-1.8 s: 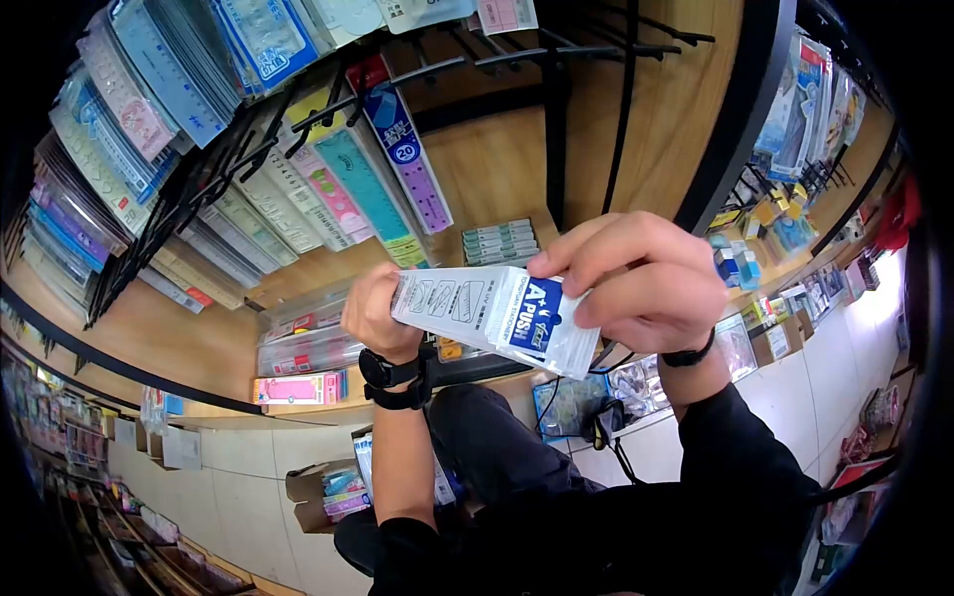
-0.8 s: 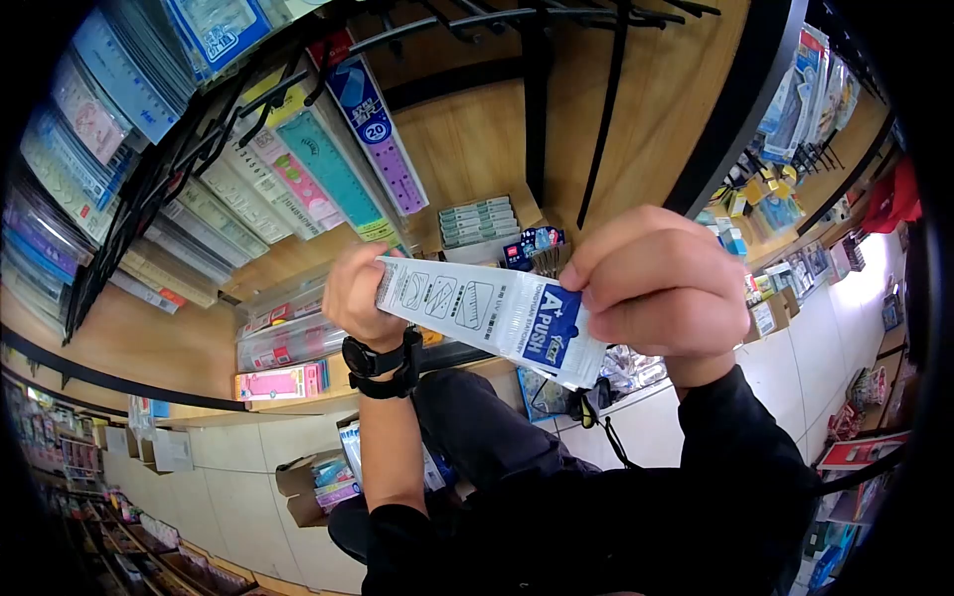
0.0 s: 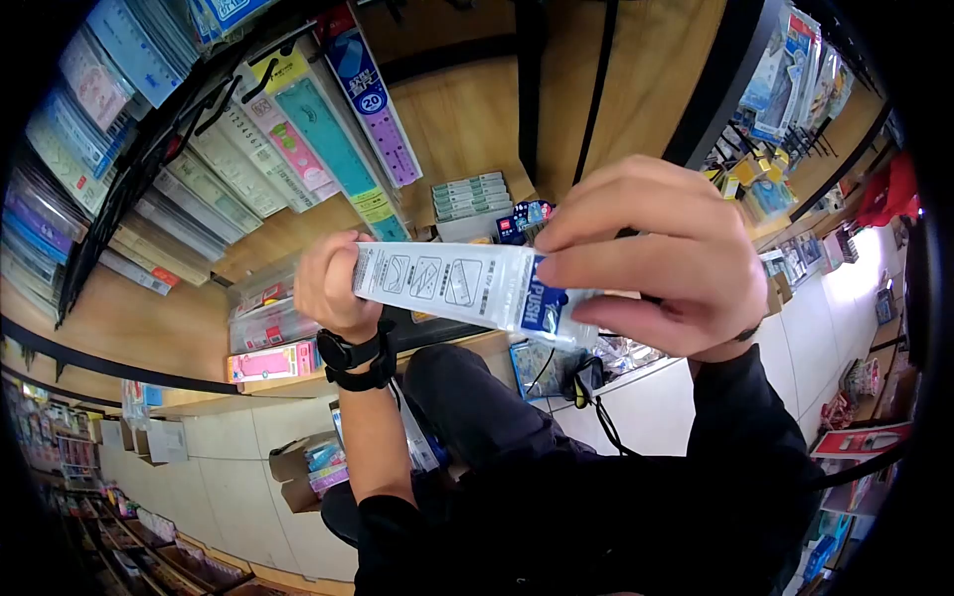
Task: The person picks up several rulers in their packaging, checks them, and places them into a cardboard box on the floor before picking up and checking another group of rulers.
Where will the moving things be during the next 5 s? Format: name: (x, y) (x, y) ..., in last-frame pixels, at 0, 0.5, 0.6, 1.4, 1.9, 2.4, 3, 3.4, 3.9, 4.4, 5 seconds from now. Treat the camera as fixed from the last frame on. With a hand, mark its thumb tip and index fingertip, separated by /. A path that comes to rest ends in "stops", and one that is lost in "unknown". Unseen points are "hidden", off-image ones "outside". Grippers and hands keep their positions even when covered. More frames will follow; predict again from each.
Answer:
large bundle of packaged blue rulers: (462, 286) (478, 295) (476, 291) (455, 260) (460, 259) (447, 251) (338, 290) (337, 265) (357, 286) (351, 273) (359, 285)
small bunch of packaged blue rulers: hidden hidden hidden hidden hidden (437, 212) (437, 204) (421, 155) (430, 164) (433, 136) (432, 148)
left hand: (372, 234)/(350, 244) (391, 250)/(366, 248) (401, 252)/(379, 248) (451, 280)/(422, 251) (453, 284)/(424, 258) (443, 278)/(413, 250) (432, 288)/(410, 278) (430, 251)/(410, 243) (448, 261)/(425, 260) (456, 248)/(441, 247) (464, 261)/(433, 252)
right hand: (587, 321)/(565, 263) (592, 307)/(569, 284) (565, 272)/(547, 250) (498, 232)/(453, 168) (491, 213)/(454, 180) (447, 176)/(435, 170) (451, 106)/(440, 104) (424, 54)/(418, 48) (420, 81)/(413, 76) (427, 21)/(416, 25) (425, 27)/(412, 20)

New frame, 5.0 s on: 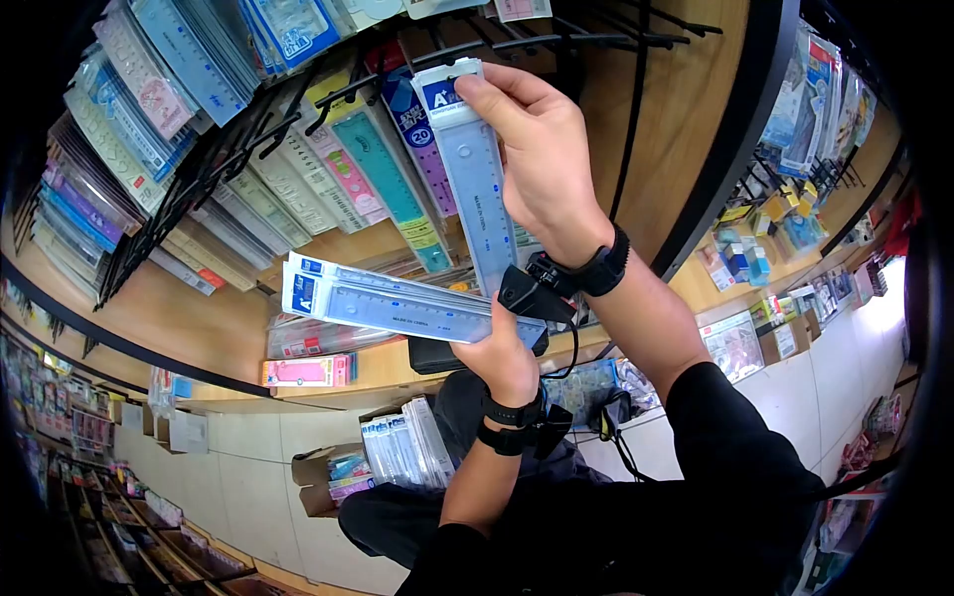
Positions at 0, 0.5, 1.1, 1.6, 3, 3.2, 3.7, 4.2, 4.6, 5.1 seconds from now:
large bundle of packaged blue rulers: (402, 305) (404, 306) (406, 306) (387, 380) (403, 297) stops
small bunch of packaged blue rulers: (475, 186) (480, 185) (486, 184) (479, 228) (482, 178) (477, 174) stops
left hand: (500, 291)/(472, 280) (504, 292)/(477, 282) (508, 293)/(477, 283) (474, 322)/(457, 322) (500, 280)/(485, 278) stops
right hand: (471, 80)/(459, 70) (483, 76)/(468, 69) (490, 76)/(477, 65) (447, 176)/(496, 77) (481, 74)/(467, 73) (470, 72)/(463, 71) (465, 73)/(462, 71) (467, 71)/(463, 68) (449, 80)/(460, 68) (461, 77)/(458, 66)

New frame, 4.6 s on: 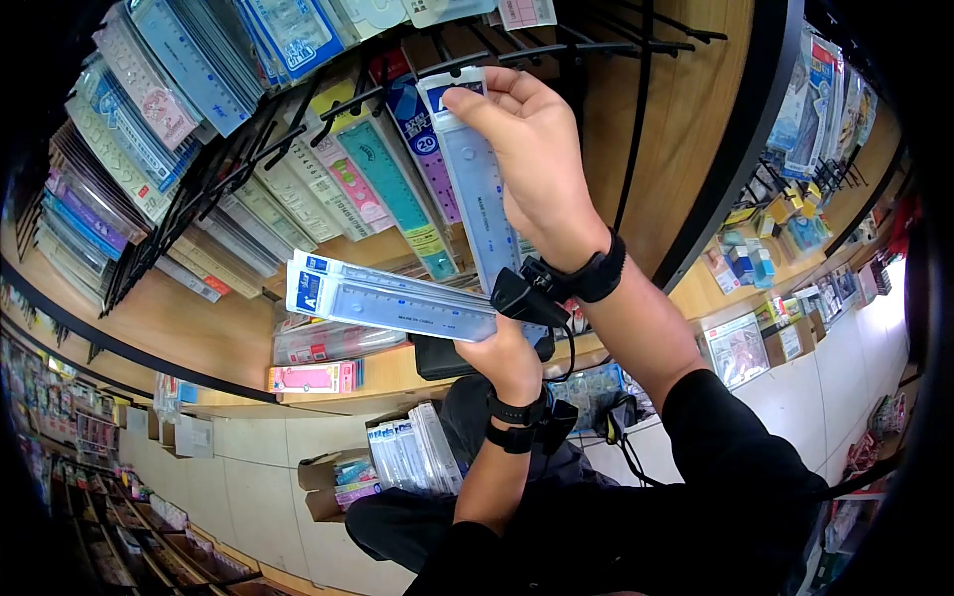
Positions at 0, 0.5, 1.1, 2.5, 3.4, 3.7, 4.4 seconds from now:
right hand: (454, 91)/(464, 77) (465, 88)/(462, 76) (470, 87)/(462, 75) (473, 72)/(470, 76) (470, 63)/(459, 79) (472, 69)/(466, 75) (472, 81)/(466, 79)

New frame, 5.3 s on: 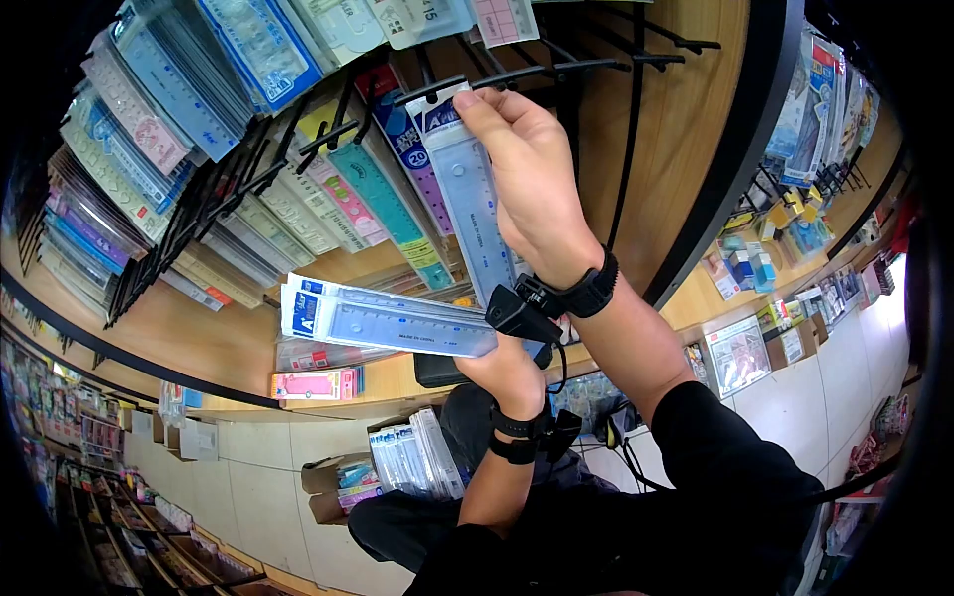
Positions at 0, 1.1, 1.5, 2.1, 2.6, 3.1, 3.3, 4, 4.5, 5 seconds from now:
large bundle of packaged blue rulers: (400, 322) (400, 319) (399, 322) (402, 304) (395, 267) (413, 314) (422, 320) (456, 324) (469, 316) (469, 318)
small bunch of packaged blue rulers: (468, 197) (462, 194) (464, 197) (464, 197) (448, 178) (437, 147) (425, 176) stops
packaged ruler with light-blue label: hidden hidden hidden hidden hidden hidden hidden hidden (453, 316) (479, 316)
left hand: (495, 303)/(485, 295) (497, 302)/(479, 296) (498, 297)/(473, 284) (486, 287)/(465, 281) (468, 259)/(457, 256) (489, 344)/(479, 340) (496, 369)/(477, 359) (512, 376)/(466, 362) (482, 370)/(487, 349) (490, 367)/(490, 347)
right hand: (462, 95)/(453, 100) (445, 96)/(446, 103) (433, 98)/(437, 110) (452, 96)/(447, 102) (447, 80)/(443, 81) (458, 74)/(451, 67) (470, 127)/(474, 108) (435, 322)/(442, 282) (461, 305)/(465, 269) (475, 298)/(480, 262)

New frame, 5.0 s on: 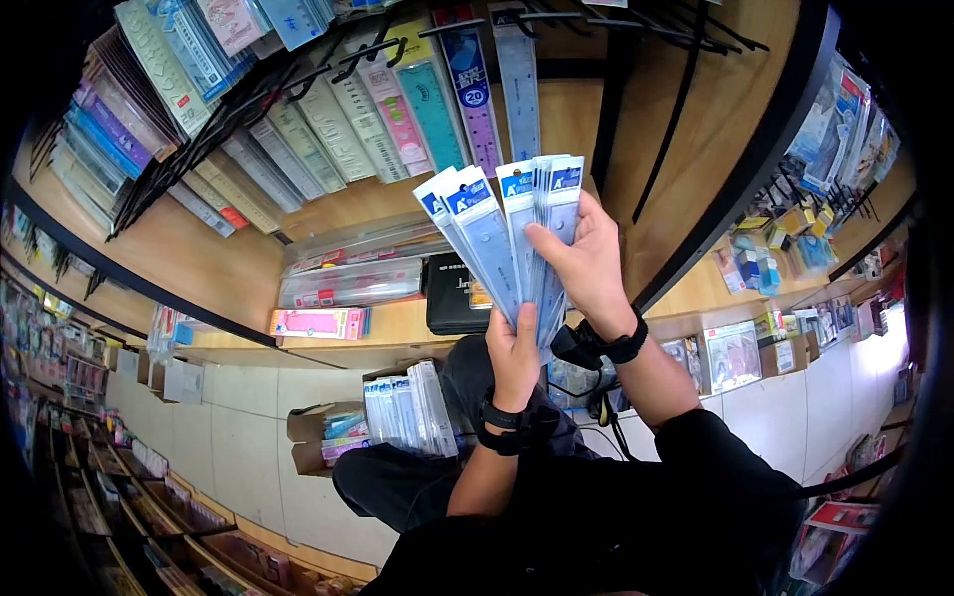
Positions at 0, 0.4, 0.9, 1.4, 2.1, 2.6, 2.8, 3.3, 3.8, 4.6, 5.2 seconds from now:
large bundle of packaged blue rulers: (514, 247) (509, 253) (507, 261) (503, 267) (508, 271) (494, 285) (491, 287) (489, 297) (494, 305) (511, 298) (481, 286)
packaged ruler with light-blue label: (525, 246) (518, 250) (507, 250) (500, 256) (526, 278) (517, 294) (516, 296) (509, 306) (527, 318) (542, 308) (532, 303)
left hand: (527, 301)/(525, 284) (523, 303)/(518, 285) (514, 305)/(512, 287) (507, 308)/(495, 291) (526, 329)/(517, 312) (517, 337)/(509, 321) (515, 340)/(504, 323) (515, 350)/(503, 329) (515, 351)/(507, 333) (503, 325)/(510, 321) (530, 331)/(508, 307)
right hand: (530, 223)/(537, 191) (530, 228)/(535, 200) (531, 227)/(539, 203) (526, 234)/(536, 209) (533, 239)/(531, 214) (526, 245)/(522, 219) (524, 249)/(521, 221) (527, 246)/(513, 229) (500, 283)/(503, 261) (527, 268)/(527, 252) (521, 257)/(515, 242)

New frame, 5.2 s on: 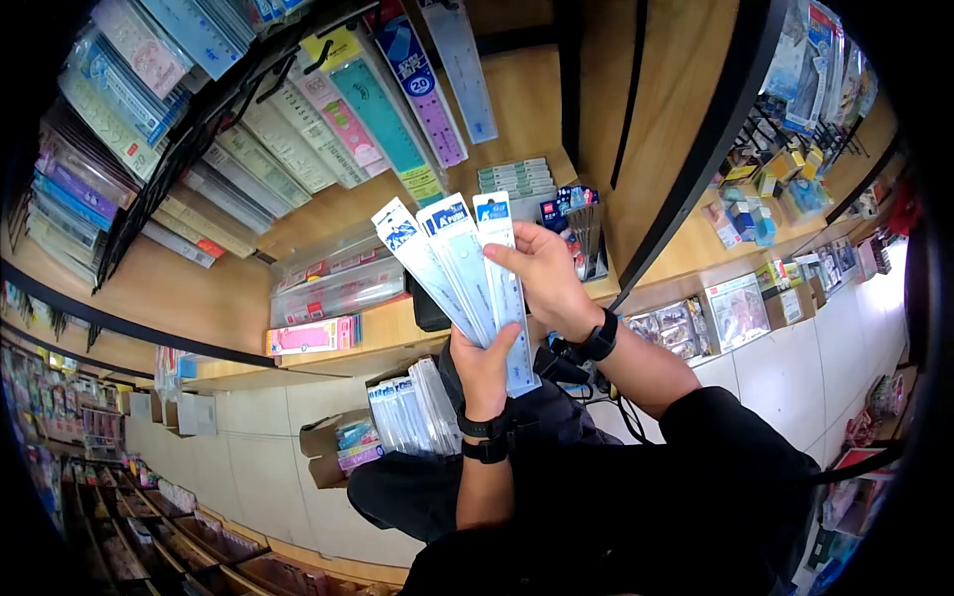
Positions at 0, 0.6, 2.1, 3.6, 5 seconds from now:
large bundle of packaged blue rulers: (455, 280) (445, 292) (419, 316) (433, 316) (466, 289)
packaged ruler with light-blue label: (507, 291) (526, 279) (508, 215) (488, 94) (515, 280)
left hand: (511, 319)/(487, 297) (494, 327)/(474, 308) (466, 340)/(449, 325) (479, 345)/(460, 330) (492, 320)/(481, 306)
right hand: (489, 244)/(480, 229) (515, 223)/(497, 214) (502, 151)/(482, 146) (473, 31)/(471, 35) (472, 279)/(463, 247)

